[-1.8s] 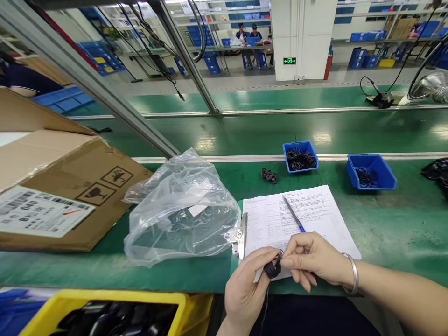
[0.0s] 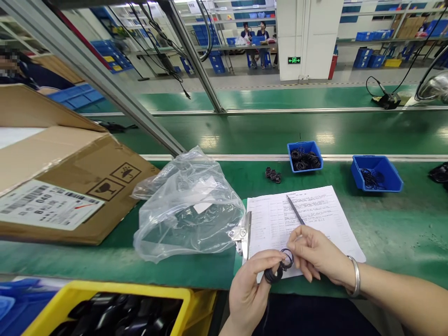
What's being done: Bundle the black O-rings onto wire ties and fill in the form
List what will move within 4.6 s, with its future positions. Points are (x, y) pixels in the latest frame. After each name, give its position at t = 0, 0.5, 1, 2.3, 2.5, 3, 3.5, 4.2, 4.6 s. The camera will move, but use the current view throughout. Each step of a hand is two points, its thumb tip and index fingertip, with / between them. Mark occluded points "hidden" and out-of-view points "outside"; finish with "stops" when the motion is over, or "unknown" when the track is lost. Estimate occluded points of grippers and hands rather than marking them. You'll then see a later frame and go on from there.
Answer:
bundle of black O-rings on a wire tie: (279, 267) (280, 263) (280, 266) (279, 269) (279, 264) (281, 265) (283, 270) (285, 266) (285, 258)
left hand: (272, 268)/(278, 263) (273, 263)/(284, 254) (273, 267)/(284, 257) (274, 268)/(284, 264) (275, 264)/(285, 256) (273, 265)/(286, 250) (277, 269)/(290, 251) (270, 276)/(286, 257) (273, 278)/(290, 256)
right hand: (290, 240)/(292, 245) (283, 275)/(286, 272) (287, 265)/(290, 267) (288, 245)/(292, 257) (291, 248)/(294, 251) (286, 274)/(290, 271) (287, 271)/(290, 274) (289, 256)/(296, 272) (289, 251)/(292, 267)

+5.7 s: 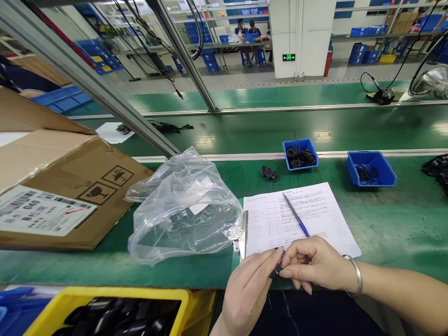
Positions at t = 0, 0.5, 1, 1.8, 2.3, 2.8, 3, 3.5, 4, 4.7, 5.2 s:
bundle of black O-rings on a wire tie: (278, 266) (273, 260) (278, 265) (279, 267) (278, 268) (279, 269) (280, 269) (283, 264) (280, 264) (278, 262) (220, 233)
left hand: (270, 269)/(284, 252) (259, 267)/(274, 253) (266, 267)/(282, 251) (265, 267)/(281, 251) (274, 266)/(286, 249) (271, 268)/(286, 250) (274, 269)/(286, 249) (269, 268)/(286, 254) (268, 266)/(280, 261) (263, 269)/(276, 265) (201, 242)/(212, 233)
right hand: (281, 277)/(285, 274) (285, 249)/(289, 255) (280, 283)/(284, 272) (287, 248)/(289, 252) (281, 276)/(286, 274) (283, 273)/(285, 272) (283, 274)/(285, 272) (288, 249)/(294, 256) (285, 249)/(289, 256) (286, 250)/(291, 255) (282, 259)/(277, 247)

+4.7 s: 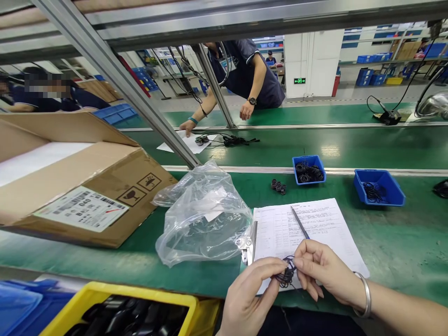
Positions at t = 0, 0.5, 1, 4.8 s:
bundle of black O-rings on a wire tie: (286, 272) (235, 238) hidden hidden
clear plastic bag: (204, 216) (204, 216) (195, 212) hidden
blue and silver pen: (301, 225) (301, 225) (301, 225) (332, 213)
left hand: (272, 278)/(284, 274) (219, 245)/(228, 238) (194, 255)/(210, 219) (315, 250)/(313, 231)
right hand: (294, 260)/(298, 267) (290, 269)/(285, 258) (291, 264)/(294, 262) (329, 215)/(327, 220)

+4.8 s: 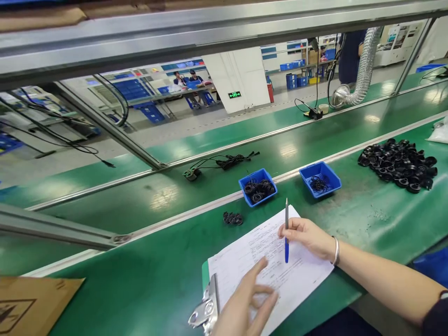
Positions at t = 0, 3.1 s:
left hand: (282, 278)/(277, 256) (125, 222)/(115, 215)

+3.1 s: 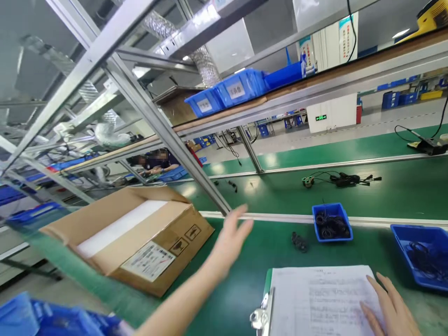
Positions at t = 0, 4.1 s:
left hand: (250, 215)/(246, 207) (217, 275)/(225, 272)

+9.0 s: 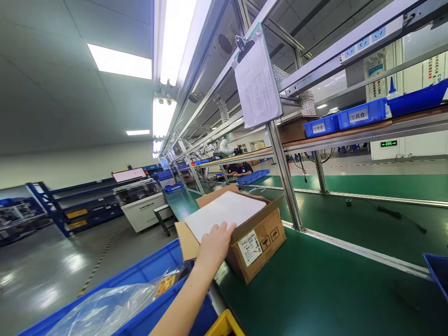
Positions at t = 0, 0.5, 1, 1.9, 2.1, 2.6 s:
white foam sheet: (224, 215) (240, 212) (236, 217) stops
left hand: (227, 234)/(233, 228) (247, 231)/(247, 225) (227, 244)/(225, 228) outside outside outside

